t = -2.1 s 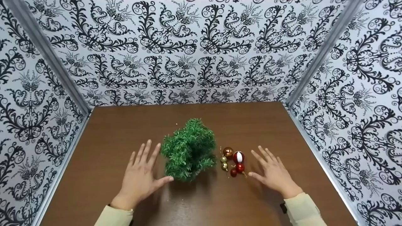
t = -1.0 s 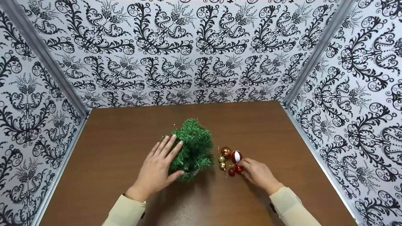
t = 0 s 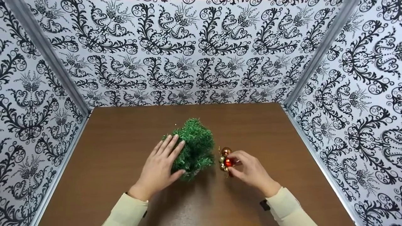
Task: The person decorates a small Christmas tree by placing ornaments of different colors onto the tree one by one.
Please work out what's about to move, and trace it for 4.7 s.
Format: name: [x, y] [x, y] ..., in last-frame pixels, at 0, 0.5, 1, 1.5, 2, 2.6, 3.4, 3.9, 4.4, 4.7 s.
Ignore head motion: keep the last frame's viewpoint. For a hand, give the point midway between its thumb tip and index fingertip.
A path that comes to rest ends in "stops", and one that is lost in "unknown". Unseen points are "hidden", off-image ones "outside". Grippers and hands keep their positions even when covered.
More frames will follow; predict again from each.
small shiny red ball ornament: [229, 163] [221, 163] [216, 161] [213, 163] [211, 169] [203, 177] [209, 170] [206, 171] stops
left hand: [185, 158] [186, 158] [189, 159] [204, 171] [202, 167] [204, 166] [200, 164] [199, 165] [200, 162] [193, 157]
right hand: [229, 165] [222, 166] [218, 165] [215, 166] [213, 170] [207, 172] [211, 163] [211, 166] [223, 158] [235, 163]

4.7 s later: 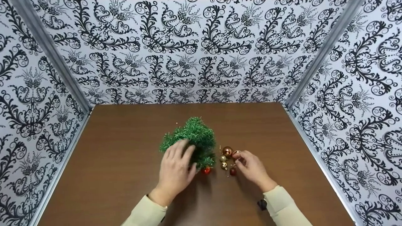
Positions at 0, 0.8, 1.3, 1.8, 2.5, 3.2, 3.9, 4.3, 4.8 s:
small green Christmas tree: [191, 143] [191, 143] [191, 143] [191, 145] [190, 149] [187, 151] stops
small shiny red ball ornament: [206, 170] [206, 170] hidden hidden [187, 176] hidden hidden hidden hidden
small matte dark red ball ornament: [233, 171] [233, 171] [233, 171] [233, 171] [233, 171] [233, 171] [233, 168] [233, 161] [223, 163]
left hand: [195, 156] [197, 153] [200, 150] [194, 151] [184, 154] [176, 155] stops
right hand: [236, 162] [232, 173] [232, 173] [233, 174] [234, 173] [233, 173] [233, 170] [233, 164] [224, 167]

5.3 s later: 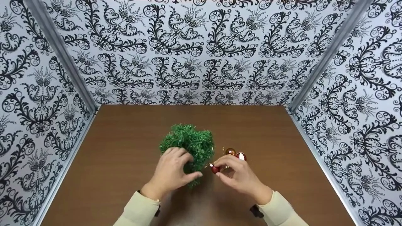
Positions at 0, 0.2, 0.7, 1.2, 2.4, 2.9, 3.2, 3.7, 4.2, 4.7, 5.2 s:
small matte dark red ball ornament: [215, 169] [212, 172] [208, 176] hidden [199, 175] [201, 174] [201, 173] [203, 173] [203, 174] [202, 174] [199, 175]
left hand: [197, 170] [202, 174] [199, 170] [202, 170] [194, 169] [195, 167] [195, 169] [202, 162] [206, 160] [204, 160] [202, 162]
right hand: [216, 173] [213, 176] [208, 178] [204, 172] [205, 172] [206, 170] [206, 171] [217, 168] [240, 160] stops

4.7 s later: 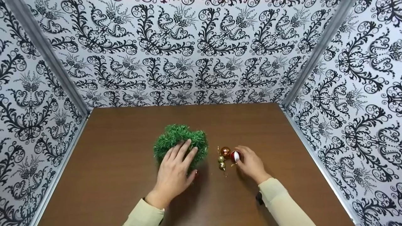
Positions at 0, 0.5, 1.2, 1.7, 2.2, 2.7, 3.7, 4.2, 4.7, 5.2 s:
red and white ball ornament: [236, 156] [236, 157] [237, 157] [236, 157] [236, 157] [236, 157] [211, 160] [203, 163] [198, 164] [199, 166]
left hand: [198, 160] [196, 162] [185, 163] [175, 161] [174, 161] [174, 161] [175, 161] [176, 162] [188, 169] [188, 171]
right hand: [237, 155] [236, 157] [238, 157] [237, 157] [237, 157] [238, 157] [213, 163] [205, 164] [202, 166] [203, 167]

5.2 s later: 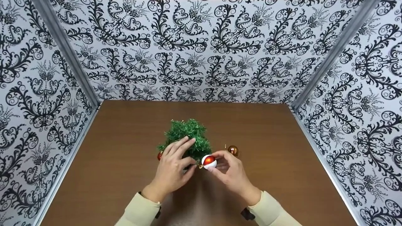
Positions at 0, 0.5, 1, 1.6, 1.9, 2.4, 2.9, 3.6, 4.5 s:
red and white ball ornament: [209, 163] [205, 169] [197, 175] [200, 173] [195, 176] [197, 176] [199, 175] [196, 169] [198, 173]
left hand: [197, 167] [194, 166] [195, 165] [195, 165] [195, 165] [194, 165] [195, 165] [192, 162] [197, 153]
right hand: [211, 164] [207, 170] [203, 168] [200, 166] [204, 166] [206, 164] [207, 164] [202, 159] [219, 154]

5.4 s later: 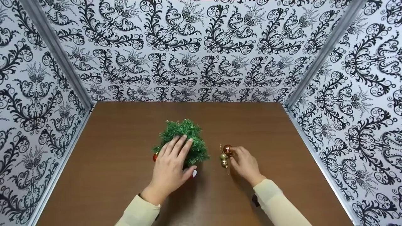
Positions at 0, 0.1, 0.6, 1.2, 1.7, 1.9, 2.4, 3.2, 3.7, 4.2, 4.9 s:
red and white ball ornament: [193, 173] [193, 173] [193, 173] [194, 173] [188, 175] [186, 176] [182, 176] hidden hidden hidden hidden
left hand: [195, 155] [196, 155] [195, 154] [197, 154] [192, 155] [191, 156] [187, 156] [181, 156] stops
right hand: [231, 156] [229, 159] [225, 162] [225, 163] [227, 164] [228, 164] [228, 164] [229, 165] [229, 165] [229, 164] [224, 161]

